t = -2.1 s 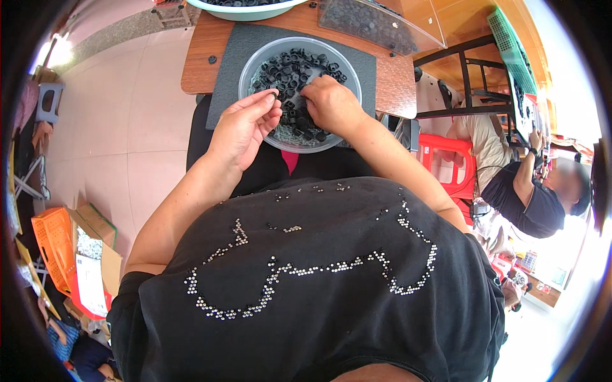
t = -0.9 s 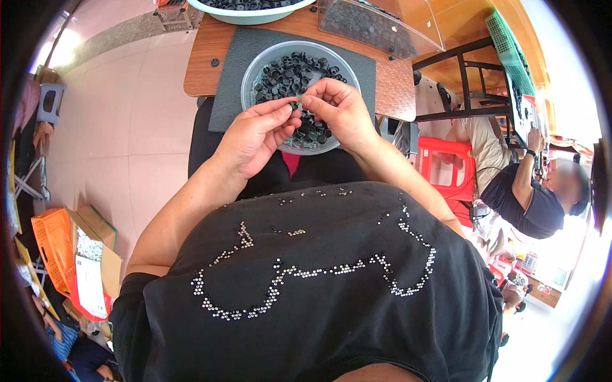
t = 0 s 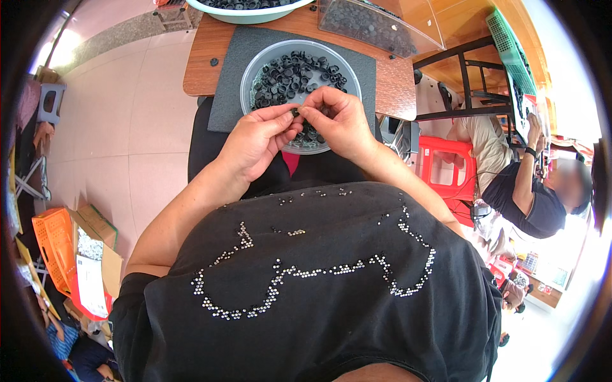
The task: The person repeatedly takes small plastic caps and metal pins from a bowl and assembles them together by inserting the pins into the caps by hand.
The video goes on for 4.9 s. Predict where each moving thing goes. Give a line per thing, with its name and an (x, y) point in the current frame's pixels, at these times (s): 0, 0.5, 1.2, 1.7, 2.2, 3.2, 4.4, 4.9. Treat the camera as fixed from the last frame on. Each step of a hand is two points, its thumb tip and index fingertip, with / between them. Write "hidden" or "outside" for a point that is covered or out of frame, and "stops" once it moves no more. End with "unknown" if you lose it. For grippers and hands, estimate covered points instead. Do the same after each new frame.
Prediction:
small black plastic insert: (295, 112) (298, 113) (296, 118) hidden hidden (310, 114) stops
round black plastic cap: hidden hidden hidden (314, 84) (295, 106) (296, 108) (303, 109) (302, 108)
left hand: (291, 110)/(302, 105) (294, 111)/(304, 106) (296, 117)/(307, 109) (296, 122)/(300, 107) (288, 108)/(294, 98) (287, 100)/(306, 98) (296, 110)/(303, 97) (295, 108)/(303, 96)
right hand: (306, 108)/(309, 109) (309, 109)/(312, 109) (310, 120)/(306, 114) (320, 88)/(318, 76) (303, 110)/(301, 98) (318, 117)/(316, 107) stops

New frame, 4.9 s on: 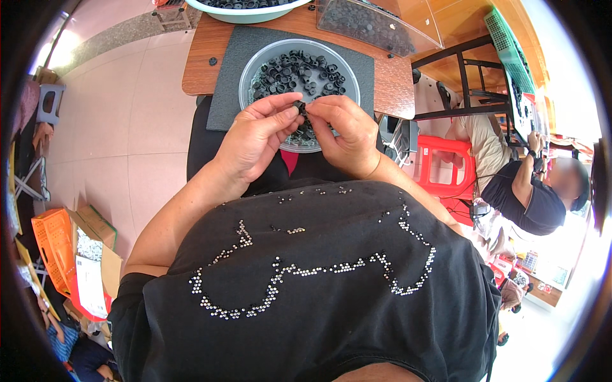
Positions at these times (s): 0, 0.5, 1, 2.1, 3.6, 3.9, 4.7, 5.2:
left hand: (293, 107)/(301, 94) (293, 106)/(300, 94) (294, 107)/(302, 95) (297, 104)/(311, 103) (300, 119)/(311, 107) (298, 117)/(308, 106) (293, 118)/(303, 104) (293, 116)/(303, 101)
right hand: (316, 113)/(315, 106) (316, 113)/(317, 107) (315, 114)/(317, 107) (321, 123)/(316, 117) (312, 123)/(311, 99) (307, 124)/(305, 103) (307, 121)/(303, 102) (306, 117)/(302, 99)

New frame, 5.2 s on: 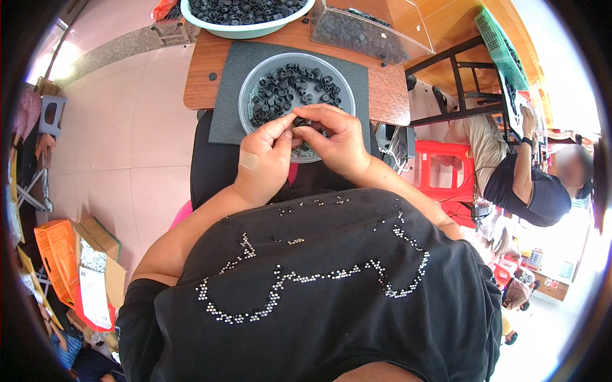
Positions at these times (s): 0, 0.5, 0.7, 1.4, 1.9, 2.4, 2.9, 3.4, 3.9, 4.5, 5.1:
small black plastic insert: hidden hidden hidden (308, 97) (290, 126) (275, 111) (286, 85) (328, 94) (330, 107) (327, 112) (372, 74)
thin metal pin: hidden hidden hidden hidden hidden hidden (333, 93) (338, 94) (338, 107) (326, 110) (373, 72)
left hand: (291, 128)/(299, 113) (288, 126)/(295, 100) (280, 123)/(286, 99) (271, 118)/(280, 106) (290, 123)/(296, 116) (273, 115)/(277, 108) (287, 83)/(289, 86) (324, 86)/(329, 91) (323, 100)/(331, 100) (322, 108)/(334, 108) (288, 89)/(289, 80)
right hand: (303, 129)/(299, 111) (309, 128)/(312, 104) (311, 122)/(313, 103) (316, 98)/(311, 91) (301, 125)/(299, 114) (313, 113)/(311, 109) (340, 96)/(339, 93) (350, 97)/(348, 93) (351, 108)/(349, 104) (337, 113)/(338, 109) (373, 77)/(373, 73)

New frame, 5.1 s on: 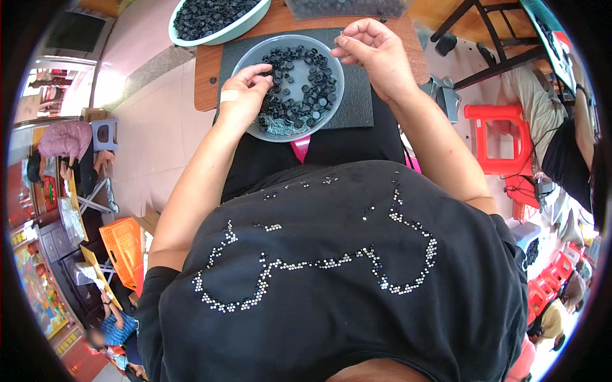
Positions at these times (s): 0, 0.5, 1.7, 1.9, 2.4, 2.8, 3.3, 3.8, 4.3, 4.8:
small black plastic insert: (340, 36) (334, 46) (308, 69) (307, 69) hidden hidden hidden hidden hidden hidden
thin metal pin: (341, 33) (332, 46) hidden hidden hidden hidden hidden hidden hidden hidden
round black plastic cap: hidden (299, 83) (298, 69) (301, 70) (299, 68) (302, 67) (304, 65) (305, 62) (307, 63) (309, 66)
left hand: (274, 76)/(276, 67) (304, 86)/(303, 76) (284, 63)/(296, 58) (289, 65)/(299, 59) (287, 65)/(297, 60) (288, 65)/(298, 57) (291, 64)/(298, 52) (294, 65)/(302, 51) (298, 65)/(304, 50) (305, 72)/(312, 52)
right hand: (342, 39)/(343, 35) (338, 49)/(334, 38) (313, 71)/(311, 61) (316, 70)/(312, 59) (316, 71)/(312, 61) (316, 73)/(318, 61) (317, 72)/(320, 60) (320, 70)/(322, 58) (320, 72)/(322, 61) (317, 73)/(318, 56)

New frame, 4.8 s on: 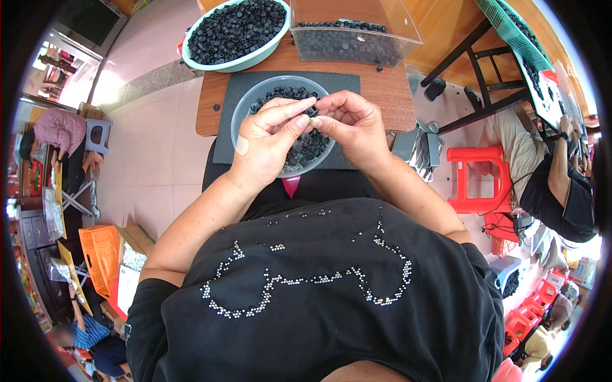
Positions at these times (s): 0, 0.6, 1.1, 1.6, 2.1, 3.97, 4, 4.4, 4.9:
left hand: (308, 117)/(316, 99) (307, 121)/(316, 101) (308, 124)/(316, 104) (306, 127)/(314, 107) (290, 122)/(293, 93) (274, 118)/(278, 112) (274, 118)/(278, 112) (269, 115)/(277, 114) (274, 114)/(284, 113)
right hand: (318, 119)/(320, 103) (316, 122)/(318, 107) (316, 121)/(320, 114) (311, 119)/(316, 116) (310, 125)/(315, 116) (317, 133)/(315, 130) (316, 133)/(315, 130) (308, 114)/(310, 116) (299, 115)/(295, 109)

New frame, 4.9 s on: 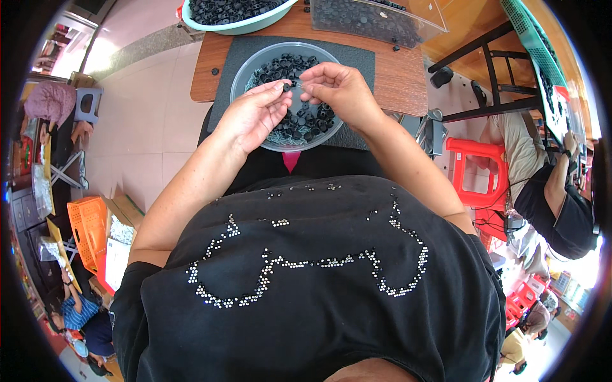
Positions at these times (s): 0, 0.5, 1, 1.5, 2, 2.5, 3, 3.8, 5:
small black plastic insert: (288, 87) (290, 83) (286, 82) (286, 83) (295, 88) (295, 89) (298, 82) (326, 66) (317, 65)
thin metal pin: (298, 84) (296, 87) (295, 88) (303, 86) (301, 81) (297, 85) (300, 81) (325, 63) hidden
round black plastic cap: hidden hidden hidden hidden hidden hidden hidden (303, 94) (310, 71)
left hand: (281, 81)/(292, 81) (283, 77)/(294, 76) (277, 76)/(289, 78) (278, 76)/(290, 78) (288, 82)/(298, 82) (288, 83)/(297, 84) (290, 77)/(300, 79) (309, 95)/(308, 90) (301, 67)/(308, 56)
right hand: (309, 85)/(305, 78) (305, 89)/(301, 84) (304, 89)/(302, 86) (309, 83)/(309, 85) (308, 81)/(308, 82) (309, 86)/(311, 84) (308, 88)/(303, 75) (334, 61)/(327, 53) (328, 64)/(325, 56)

